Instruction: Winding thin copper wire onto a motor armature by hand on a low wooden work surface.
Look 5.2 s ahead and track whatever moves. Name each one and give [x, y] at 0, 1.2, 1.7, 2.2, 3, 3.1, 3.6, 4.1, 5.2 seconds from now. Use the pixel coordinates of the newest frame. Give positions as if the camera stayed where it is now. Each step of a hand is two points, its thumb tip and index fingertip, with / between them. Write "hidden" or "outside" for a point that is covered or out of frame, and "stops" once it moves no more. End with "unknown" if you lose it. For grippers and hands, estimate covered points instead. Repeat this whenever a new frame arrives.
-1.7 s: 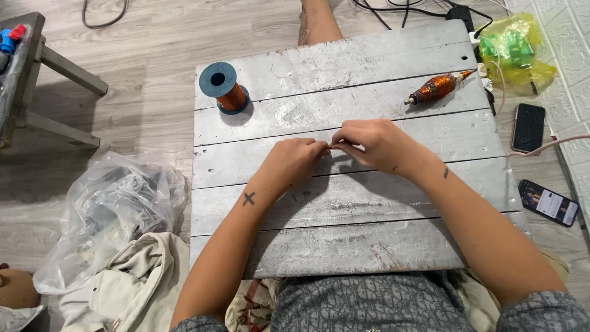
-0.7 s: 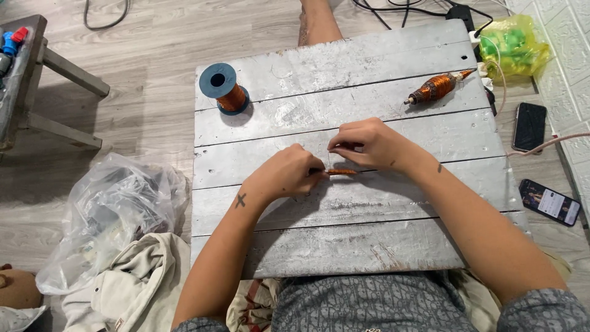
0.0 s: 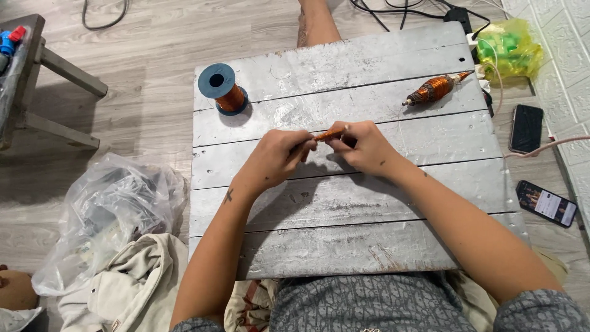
thin rod wound with copper wire: [321, 137] [333, 162] [318, 120] [326, 143] [318, 122] [313, 119] [305, 111] [123, 75] hidden
large copper-wound motor armature: [435, 89] [435, 89] [435, 89] [435, 89] [435, 89] [435, 89] [440, 79] [446, 81] [452, 81]
left hand: [311, 141]/[310, 153] [323, 165]/[324, 173] [313, 127]/[320, 142] [324, 151]/[316, 156] [316, 129]/[311, 146] [314, 126]/[308, 145] [307, 119]/[307, 137] [125, 82]/[150, 99] outside/[4, 227]
right hand: [329, 143]/[328, 146] [338, 143]/[341, 148] [334, 140]/[331, 146] [340, 145]/[343, 140] [437, 88]/[437, 58] [430, 104]/[426, 64] [430, 94]/[430, 70] [439, 97]/[434, 69] [440, 89]/[466, 66]

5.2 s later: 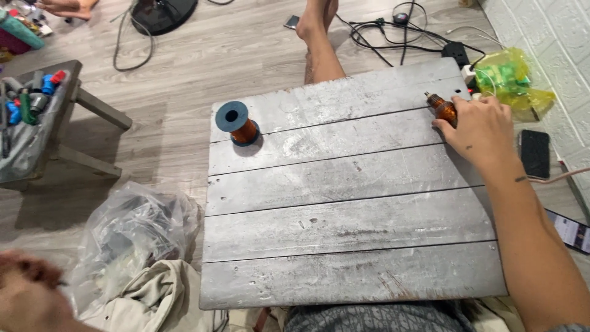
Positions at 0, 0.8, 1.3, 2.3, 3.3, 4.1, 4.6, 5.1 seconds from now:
thin rod wound with copper wire: hidden [334, 176] [329, 172] [322, 168] [309, 164] [314, 169] [252, 132] [249, 133]
left hand: [8, 253]/[20, 256] [336, 185]/[325, 194] [325, 186]/[327, 191] [314, 172]/[318, 171] [310, 169]/[306, 184] [318, 173]/[311, 186] [259, 137]/[258, 154] [253, 138]/[247, 156]
right hand: [436, 118]/[460, 96] [347, 183]/[339, 195] [336, 180]/[338, 181] [342, 177]/[340, 173] [332, 183]/[332, 184] [330, 179]/[326, 181] [446, 125]/[442, 89] [451, 123]/[437, 102]

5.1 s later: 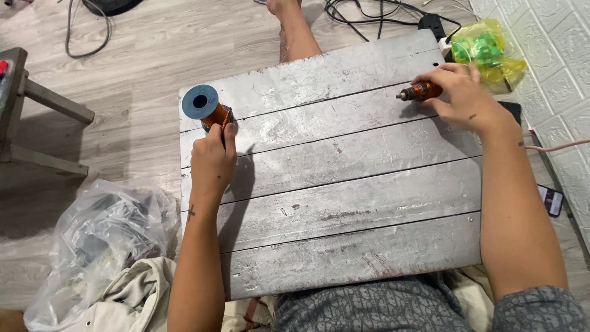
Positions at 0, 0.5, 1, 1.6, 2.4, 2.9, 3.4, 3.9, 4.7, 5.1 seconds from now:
thin rod wound with copper wire: [225, 123] [302, 160] [162, 130] [7, 198] [274, 120] [282, 113] [290, 115] [294, 133] [297, 146] [310, 165]
large copper-wound motor armature: [429, 89] [423, 95] [457, 74] [426, 93] [433, 87] stops
left hand: [229, 128]/[225, 147] [305, 164]/[292, 170] [166, 134]/[165, 152] [15, 200]/[46, 213] [276, 126]/[265, 138] [279, 116]/[275, 127] [295, 115]/[283, 122] [303, 135]/[295, 133] [298, 149]/[297, 146] [306, 168]/[309, 161]
right hand: [432, 104]/[417, 83] [418, 104]/[407, 87] [452, 66]/[442, 63] [419, 101]/[433, 95] [510, 48]/[469, 73] [508, 49]/[456, 77] [492, 40]/[503, 7] [315, 137]/[307, 141] [315, 165]/[322, 164] [323, 145]/[322, 144]

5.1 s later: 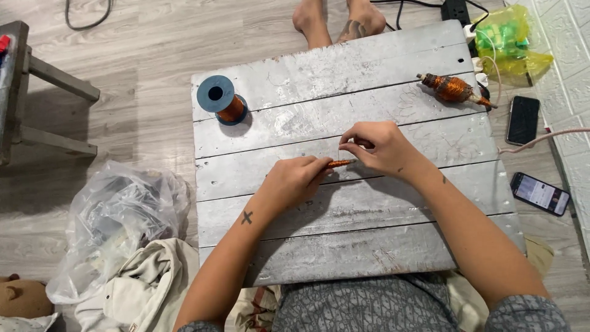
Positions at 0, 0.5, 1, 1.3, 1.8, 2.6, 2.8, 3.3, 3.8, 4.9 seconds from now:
thin rod wound with copper wire: [330, 164] [321, 149] [325, 155] [330, 160] [314, 142] [327, 155] [330, 161] [317, 145] [320, 148] [313, 143]
left hand: [326, 167]/[329, 159] [317, 151]/[317, 142] [318, 154]/[321, 146] [324, 158]/[327, 150] [311, 145]/[312, 136] [324, 155]/[322, 152] [326, 159]/[325, 158] [313, 147]/[312, 146] [318, 151]/[317, 150] [312, 149]/[310, 148]
right hand: [343, 144]/[343, 144] [337, 158]/[336, 157] [334, 150]/[333, 150] [339, 138]/[338, 137] [329, 151]/[326, 150] [336, 145]/[337, 144] [339, 140]/[340, 137] [332, 155]/[332, 152] [333, 153]/[338, 150] [329, 158]/[328, 153]

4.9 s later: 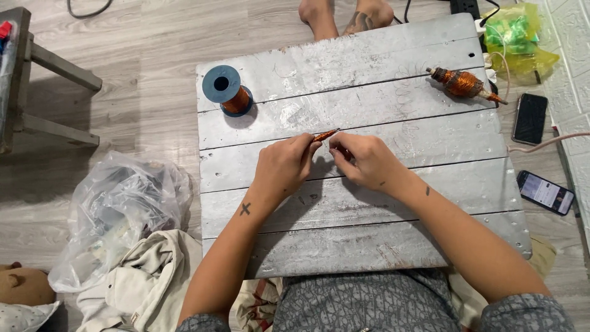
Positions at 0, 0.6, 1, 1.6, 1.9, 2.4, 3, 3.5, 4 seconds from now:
thin rod wound with copper wire: [317, 138] [329, 153] [328, 155] [318, 139] [319, 141] [321, 148] [315, 143] [309, 145] [314, 151]
left hand: [316, 143]/[314, 143] [326, 154]/[327, 159] [323, 160]/[318, 161] [315, 143]/[315, 147] [319, 144]/[323, 144] [319, 152]/[317, 154] [316, 151]/[313, 154] [310, 149]/[307, 157] [313, 158]/[311, 168]
right hand: [333, 153]/[332, 148] [338, 148]/[337, 145] [343, 142]/[339, 146] [333, 152]/[337, 153] [335, 151]/[336, 149] [339, 154]/[338, 152] [334, 160]/[333, 162] [327, 163]/[327, 162] [329, 161]/[332, 161]

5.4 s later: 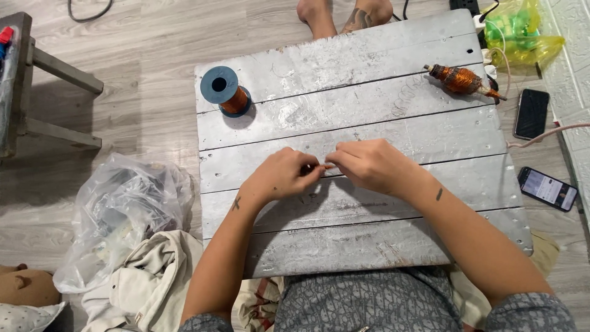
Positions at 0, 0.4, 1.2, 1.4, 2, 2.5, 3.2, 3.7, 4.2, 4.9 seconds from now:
thin rod wound with copper wire: [322, 166] [306, 131] [321, 145] [306, 130] [327, 152] [320, 139] [333, 173] [308, 132] [334, 170] [325, 174]
left hand: [318, 169]/[314, 177] [309, 133]/[311, 135] [323, 155]/[322, 155] [313, 134]/[311, 134] [333, 154]/[331, 154] [324, 142]/[326, 144] [337, 174]/[330, 175] [312, 133]/[313, 148] [338, 170]/[331, 176] [332, 173]/[333, 175]
right hand: [335, 155]/[335, 158] [331, 153]/[332, 153] [334, 153]/[328, 149] [336, 153]/[338, 151] [346, 143]/[347, 141] [345, 151]/[342, 145] [343, 146]/[341, 147] [339, 148]/[330, 149] [337, 156]/[332, 154] [343, 153]/[342, 155]

